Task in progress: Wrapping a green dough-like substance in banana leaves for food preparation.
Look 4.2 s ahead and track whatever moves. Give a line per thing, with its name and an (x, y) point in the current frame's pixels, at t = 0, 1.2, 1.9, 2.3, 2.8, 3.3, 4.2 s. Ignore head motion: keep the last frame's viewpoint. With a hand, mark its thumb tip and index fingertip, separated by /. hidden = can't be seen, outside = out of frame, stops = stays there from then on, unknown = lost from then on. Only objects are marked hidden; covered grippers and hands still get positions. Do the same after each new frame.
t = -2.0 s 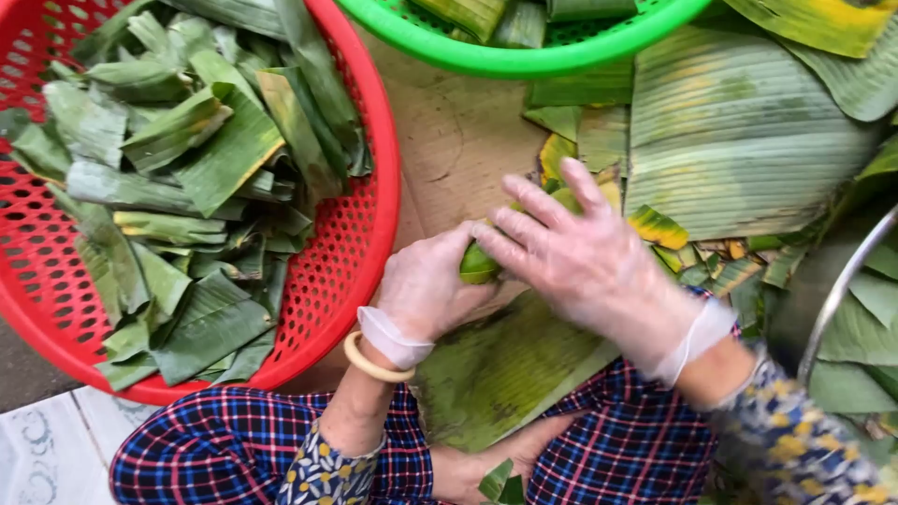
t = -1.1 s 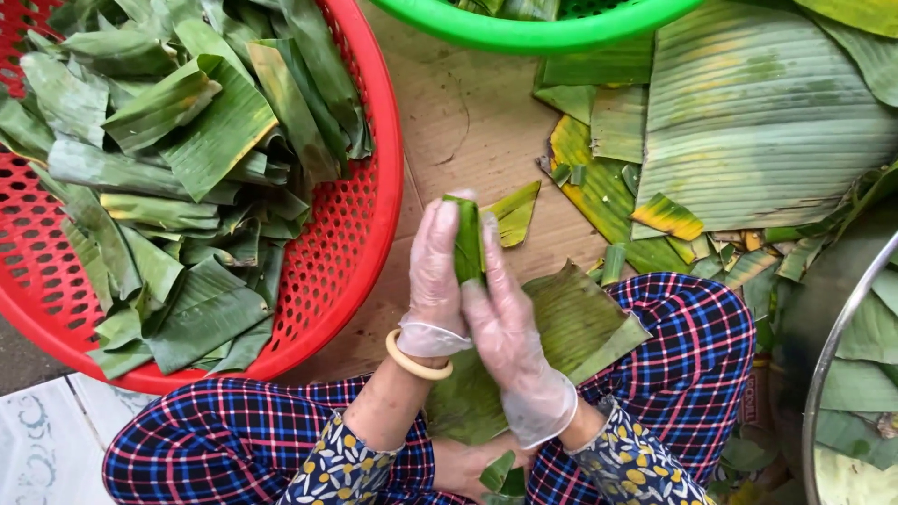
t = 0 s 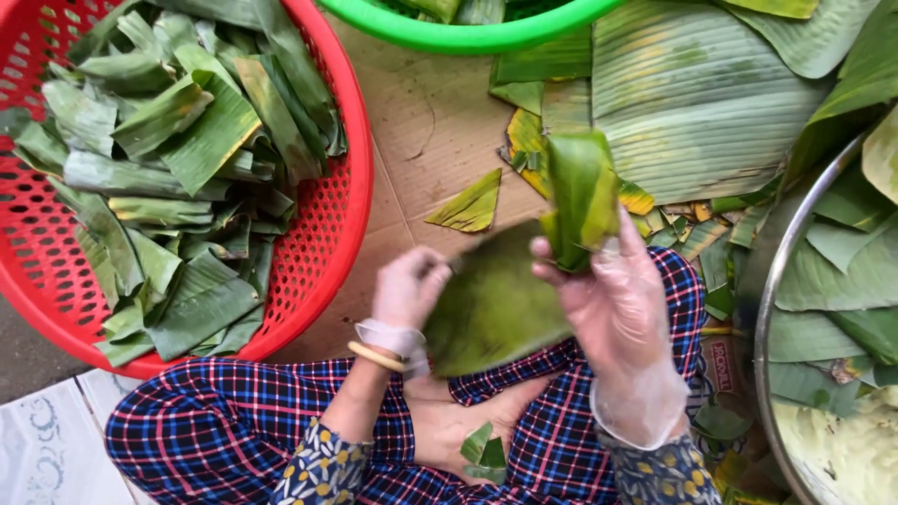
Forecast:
folded banana leaf parcel: (579, 196) (444, 217) (461, 217) (443, 223) (489, 188) (408, 222) (391, 239)
dark olive banana leaf piece: (498, 302) (480, 261) (459, 211) stops
left hand: (447, 275)/(444, 266) (360, 236)/(359, 236) (447, 265)/(445, 256) (153, 234)/(177, 203) (430, 313)/(410, 240) (434, 204)/(419, 197) (389, 207)/(392, 203)
right hand: (598, 242)/(601, 187) (458, 225)/(469, 211) (497, 198)/(462, 201) (455, 225)/(470, 223) (502, 220)/(509, 196) (473, 239)/(475, 236) (500, 255)/(508, 224)

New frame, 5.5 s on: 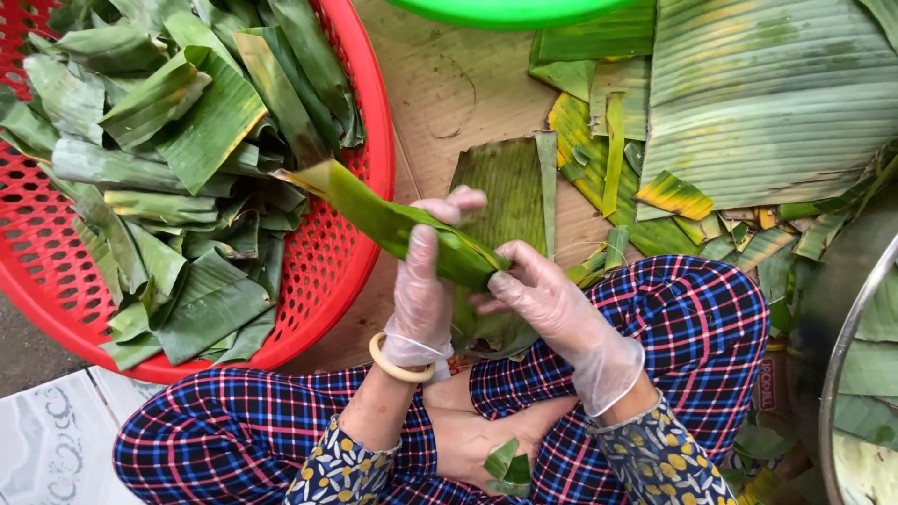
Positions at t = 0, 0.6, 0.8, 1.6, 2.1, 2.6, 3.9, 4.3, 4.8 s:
folded banana leaf parcel: (414, 231) (462, 217) (503, 265) (470, 264) (561, 186) (461, 285) (463, 264) (479, 235) (471, 251)
thin leaf tying strip: hidden hidden hidden hidden hidden (439, 232) (469, 214) (518, 201) (497, 227)
left hand: (418, 224)/(452, 218) (501, 249)/(473, 212) (496, 302)/(494, 241) (447, 227)/(463, 201) (457, 350)/(451, 335) (447, 315)/(453, 306) (449, 302)/(436, 303) (451, 302)/(442, 305) (467, 283)/(460, 282)
right hand: (494, 274)/(486, 260) (480, 293)/(501, 239) (530, 261)/(507, 225) (453, 312)/(486, 226) (584, 219)/(583, 156) (498, 286)/(463, 235) (485, 276)/(466, 248) (493, 248)/(492, 225) (474, 272)/(476, 236)

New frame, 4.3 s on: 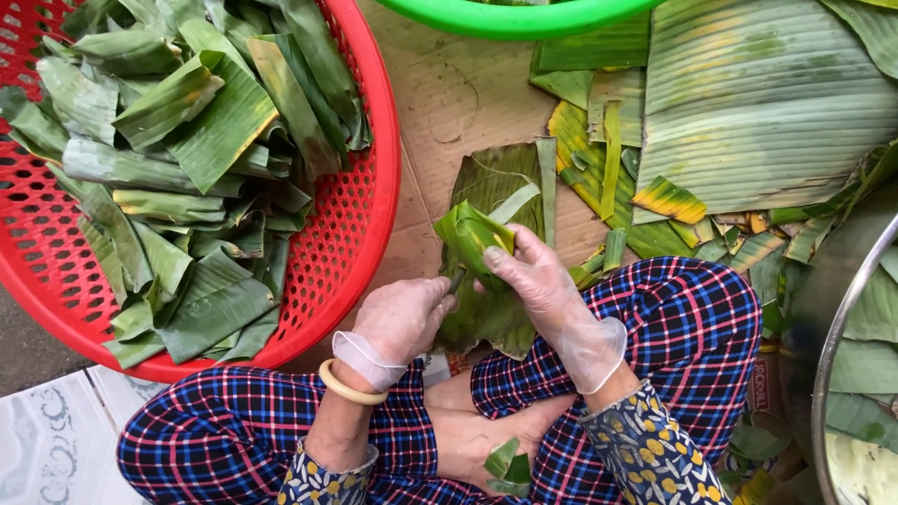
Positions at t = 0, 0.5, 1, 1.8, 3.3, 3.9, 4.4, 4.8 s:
folded banana leaf parcel: (474, 238) (466, 255) (455, 247) stops
thin leaf tying strip: (512, 206) (492, 231) (472, 255) stops
left hand: (447, 304)/(438, 307) (463, 285)/(456, 284) (466, 276)/(461, 275) (469, 280)/(463, 278) (471, 283)/(459, 286) (472, 283)/(458, 286) (471, 283)/(459, 284) (472, 282)/(465, 276)
right hand: (488, 251)/(487, 229) (470, 274)/(471, 240) (478, 268)/(477, 269) (478, 274)/(469, 255) stops

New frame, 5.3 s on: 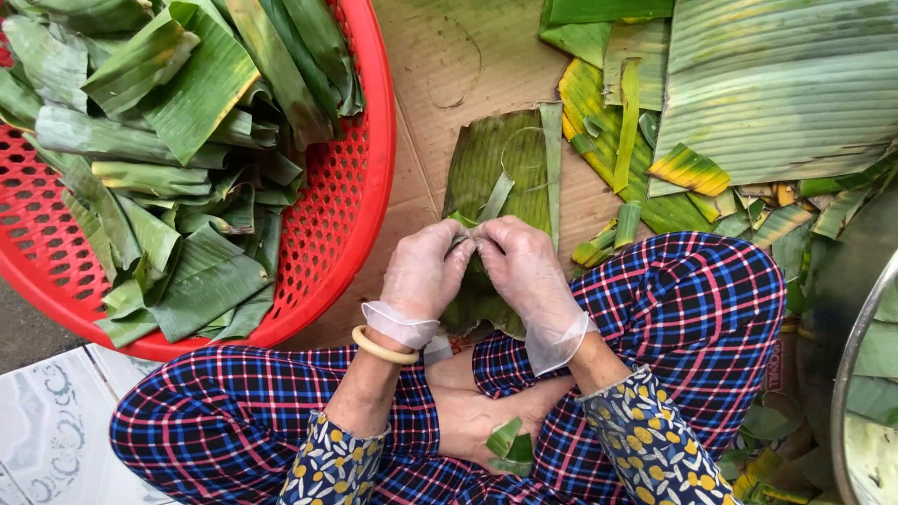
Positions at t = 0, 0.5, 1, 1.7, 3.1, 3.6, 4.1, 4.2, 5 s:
folded banana leaf parcel: (466, 227) (480, 249) (481, 247) (474, 247) (509, 271) (502, 221) (484, 253) (482, 254) (475, 234)
thin leaf tying strip: (484, 217) (487, 209) (471, 221) (464, 235) (539, 214) (545, 225) (493, 232) (485, 229) (487, 241)
left hand: (466, 248)/(468, 243) (471, 251)/(475, 237) (471, 246)/(472, 235) (470, 243)/(470, 232) (503, 283)/(515, 226) (491, 289)/(478, 192) (465, 229)/(483, 211) (463, 227)/(473, 212) (455, 219)/(459, 208)
right hand: (481, 243)/(473, 238) (484, 227)/(507, 232) (482, 226)/(489, 223) (480, 230)/(482, 224) (520, 233)/(518, 217) (532, 237)/(538, 233) (499, 248)/(508, 240) (494, 249)/(495, 241) (492, 249)/(487, 252)

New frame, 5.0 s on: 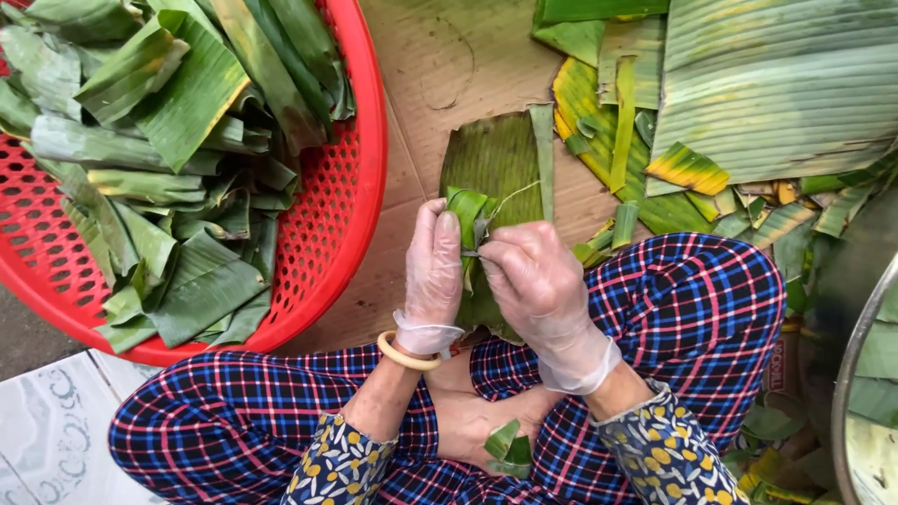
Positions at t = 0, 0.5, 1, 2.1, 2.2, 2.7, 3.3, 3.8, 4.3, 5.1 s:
folded banana leaf parcel: (469, 231) (467, 230) (464, 213) hidden hidden hidden hidden hidden hidden hidden
large yellow-green banana leaf sheet: hidden hidden hidden outside outside outside outside (662, 59) (498, 129) (502, 132)
left hand: (449, 217)/(454, 205) (445, 219)/(453, 209) (479, 219)/(455, 190) outside outside (470, 216)/(432, 150) (476, 203)/(477, 162) (553, 204)/(597, 153) (425, 214)/(412, 176) (436, 196)/(420, 177)
right hand: (485, 246)/(480, 249) (481, 258)/(478, 246) (492, 245)/(496, 210) (528, 253)/(529, 216) (580, 217)/(603, 143) (664, 128)/(707, 59) outside (628, 259)/(628, 214) (626, 158)/(625, 99) (531, 186)/(530, 153)

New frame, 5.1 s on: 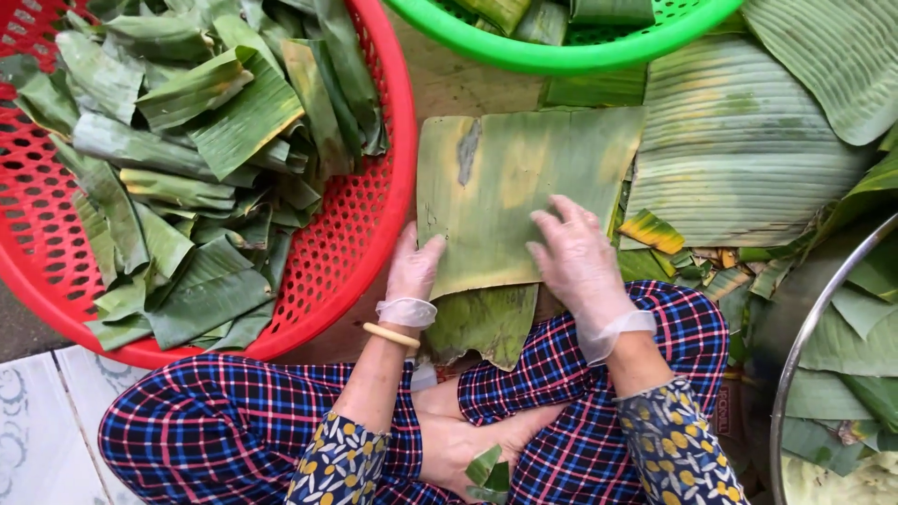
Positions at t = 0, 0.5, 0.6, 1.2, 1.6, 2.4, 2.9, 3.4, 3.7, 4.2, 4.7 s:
large yellow-green banana leaf sheet: (522, 196) (524, 200) (521, 200) (531, 191) (569, 191) (534, 200) stops
small green leaf piece with yellow edge: (250, 119) (250, 119) (250, 119) (250, 119) (248, 134) (474, 231) (466, 230) (458, 242) (462, 252) stops
left hand: (444, 243)/(426, 225) (443, 249)/(445, 233) (443, 244)/(442, 230) (440, 237)/(435, 225) (425, 230)/(423, 216) (444, 230)/(461, 214) (455, 233)/(453, 225) (450, 223)/(446, 217) (451, 224)/(448, 217) (456, 228)/(455, 220) (461, 232)/(453, 220)
right hand: (534, 243)/(535, 215) (506, 257)/(507, 238) (514, 258)/(519, 252) (338, 230)/(329, 232) (245, 113)/(209, 81) (477, 231)/(491, 207) (468, 226)/(479, 209) (471, 232)/(467, 210) (464, 231)/(470, 216) (460, 235)/(465, 220) (459, 239)/(466, 222)

